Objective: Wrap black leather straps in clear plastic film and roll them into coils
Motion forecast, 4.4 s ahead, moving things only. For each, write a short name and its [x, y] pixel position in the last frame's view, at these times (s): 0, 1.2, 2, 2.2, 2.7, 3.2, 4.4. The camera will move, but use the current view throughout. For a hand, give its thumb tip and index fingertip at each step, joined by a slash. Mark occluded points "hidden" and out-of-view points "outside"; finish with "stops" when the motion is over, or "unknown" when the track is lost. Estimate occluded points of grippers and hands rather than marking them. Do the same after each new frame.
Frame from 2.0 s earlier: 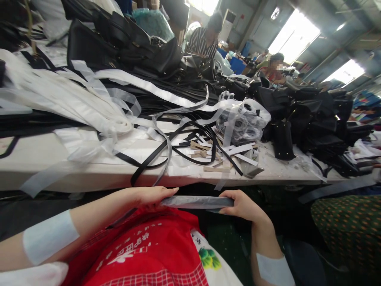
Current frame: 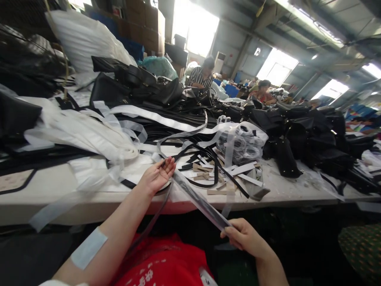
black leather strap in clear film: [198, 200] [198, 205] [200, 206] [201, 208] [194, 195] [183, 187] [175, 161]
left hand: [165, 162]/[167, 159] [197, 176]/[208, 182] [195, 179]/[206, 185] [201, 203]/[198, 197] [185, 182]/[190, 199] [185, 169]/[188, 171] [164, 149]/[175, 146]
right hand: [225, 228]/[223, 238] [187, 234]/[184, 236] [197, 242]/[189, 245] [229, 268]/[216, 277] [211, 238]/[208, 226] [203, 262]/[192, 276] [197, 212]/[191, 225]

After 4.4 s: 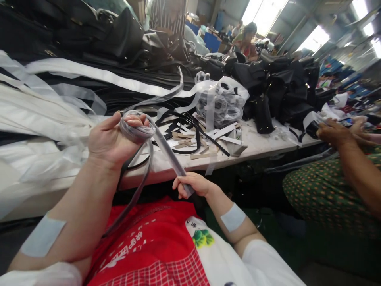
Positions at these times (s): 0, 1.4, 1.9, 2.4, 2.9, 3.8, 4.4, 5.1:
black leather strap in clear film: [142, 129] [166, 180] [175, 200] [167, 209] [166, 210] [165, 209] [164, 208] [167, 212]
small paper band strip: [205, 156] [205, 156] [205, 156] [205, 156] [202, 154] [196, 164] [180, 196] [170, 197]
left hand: [121, 115]/[136, 110] [160, 161]/[170, 175] [177, 177]/[181, 173] [169, 190]/[172, 195] [173, 190]/[174, 198] [170, 190]/[174, 194] [168, 189]/[173, 193] [173, 194]/[171, 205]
right hand: [179, 177]/[175, 188] [181, 172]/[168, 176] [173, 196]/[174, 196] [171, 207]/[174, 208] [196, 161]/[198, 154] [197, 167]/[196, 161] [192, 182]/[191, 182] [171, 191]/[175, 192]

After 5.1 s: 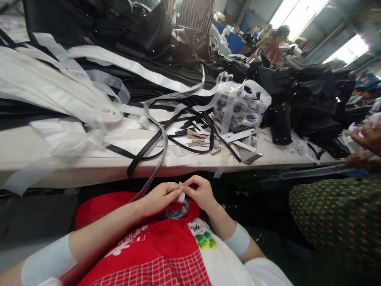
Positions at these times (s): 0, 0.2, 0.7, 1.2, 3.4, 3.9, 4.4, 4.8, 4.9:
black leather strap in clear film: [176, 208] [177, 209] [175, 209] [177, 208] hidden [186, 178] [181, 175] [183, 175] [179, 173]
small paper band strip: [182, 195] [183, 191] [182, 191] [181, 190] hidden [191, 177] [184, 173] [183, 173] [180, 172]
left hand: [184, 192]/[180, 202] [185, 193]/[182, 201] [183, 192]/[180, 201] [184, 194]/[180, 189] unknown
right hand: [182, 188]/[185, 189] [185, 179]/[184, 191] [183, 182]/[183, 189] [179, 192]/[182, 190] [250, 164]/[248, 169] [190, 182]/[189, 187] [195, 178]/[192, 181] [200, 175]/[197, 175] [199, 176]/[196, 177]

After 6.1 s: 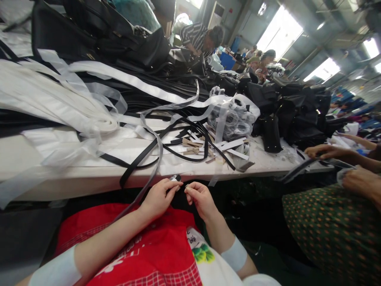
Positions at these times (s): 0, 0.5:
left hand: [177, 186]/[182, 186] [174, 188]/[177, 174]

